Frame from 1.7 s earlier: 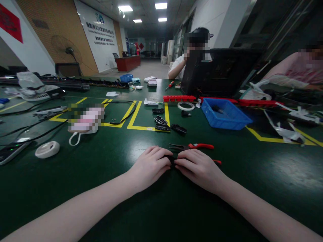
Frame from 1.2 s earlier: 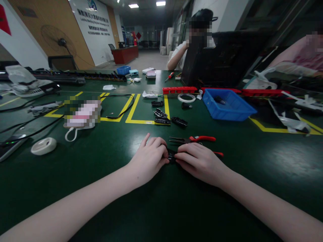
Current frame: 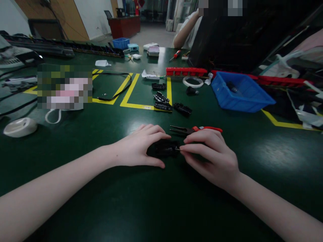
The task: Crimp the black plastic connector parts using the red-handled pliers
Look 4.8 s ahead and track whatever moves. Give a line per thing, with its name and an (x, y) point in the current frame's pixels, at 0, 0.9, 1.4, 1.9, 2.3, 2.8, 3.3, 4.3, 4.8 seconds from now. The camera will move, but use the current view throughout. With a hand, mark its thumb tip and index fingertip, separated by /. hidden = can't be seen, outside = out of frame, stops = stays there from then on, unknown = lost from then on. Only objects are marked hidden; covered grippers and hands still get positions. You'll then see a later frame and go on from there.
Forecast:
black plastic connector: (164, 149) (173, 156) (172, 156) (173, 155) (174, 154) (175, 155) (175, 155) (168, 153) (166, 148)
small metal pin: (178, 149) (178, 151) (177, 151) (177, 151) (179, 150) (178, 150) (178, 150) (178, 143) (179, 140)
left hand: (165, 166)/(172, 139) (168, 162)/(178, 141) (168, 161)/(177, 143) (168, 161)/(177, 143) (170, 159)/(178, 141) (170, 160)/(180, 142) (170, 160)/(180, 141) (167, 157)/(176, 144) (158, 144)/(177, 140)
right hand: (185, 149)/(182, 151) (184, 149)/(180, 151) (183, 151)/(179, 154) (183, 151)/(179, 154) (186, 150)/(181, 152) (185, 150)/(181, 152) (184, 150)/(181, 153) (189, 143)/(183, 140) (192, 139)/(192, 126)

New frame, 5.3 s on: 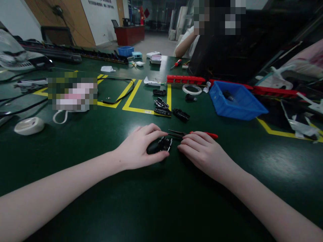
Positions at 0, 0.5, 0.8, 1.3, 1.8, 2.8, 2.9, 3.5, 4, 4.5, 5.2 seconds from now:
black plastic connector: (161, 145) (163, 147) (165, 155) (166, 160) (164, 161) (164, 159) (164, 159) (166, 158) (170, 151) (163, 144) (159, 142)
red-handled pliers: (193, 135) (193, 135) (193, 135) (193, 135) (193, 135) (193, 135) (193, 135) (193, 135) (193, 135) (194, 138) (184, 146)
left hand: (166, 151)/(169, 135) (161, 154)/(175, 139) (165, 162)/(175, 148) (165, 165)/(166, 157) (166, 168)/(161, 154) (167, 167)/(162, 154) (166, 165)/(163, 154) (167, 162)/(167, 153) (164, 153)/(166, 150) (160, 149)/(159, 144) (159, 148)/(158, 143)
right hand: (184, 147)/(177, 150) (185, 146)/(181, 147) (185, 147)/(178, 150) (177, 155)/(173, 158) (174, 154)/(173, 158) (171, 156)/(170, 161) (170, 157)/(169, 161) (170, 159)/(170, 153) (190, 148)/(191, 129) (197, 146)/(197, 130) (188, 154)/(190, 140)

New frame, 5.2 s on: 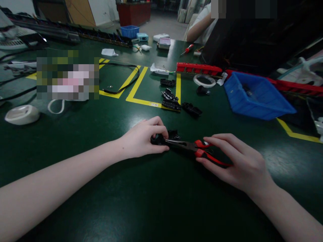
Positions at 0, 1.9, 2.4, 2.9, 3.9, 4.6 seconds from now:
red-handled pliers: (198, 149) (198, 148) (201, 146) (205, 145) (202, 144) (194, 147)

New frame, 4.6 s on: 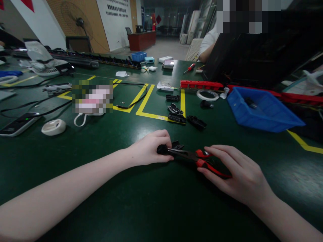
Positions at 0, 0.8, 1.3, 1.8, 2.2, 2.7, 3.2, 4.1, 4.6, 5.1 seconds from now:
left hand: (172, 158)/(169, 152) (173, 158)/(170, 152) (172, 158)/(175, 153) (172, 159)/(174, 153) (173, 159)/(178, 154) (174, 161)/(178, 155) stops

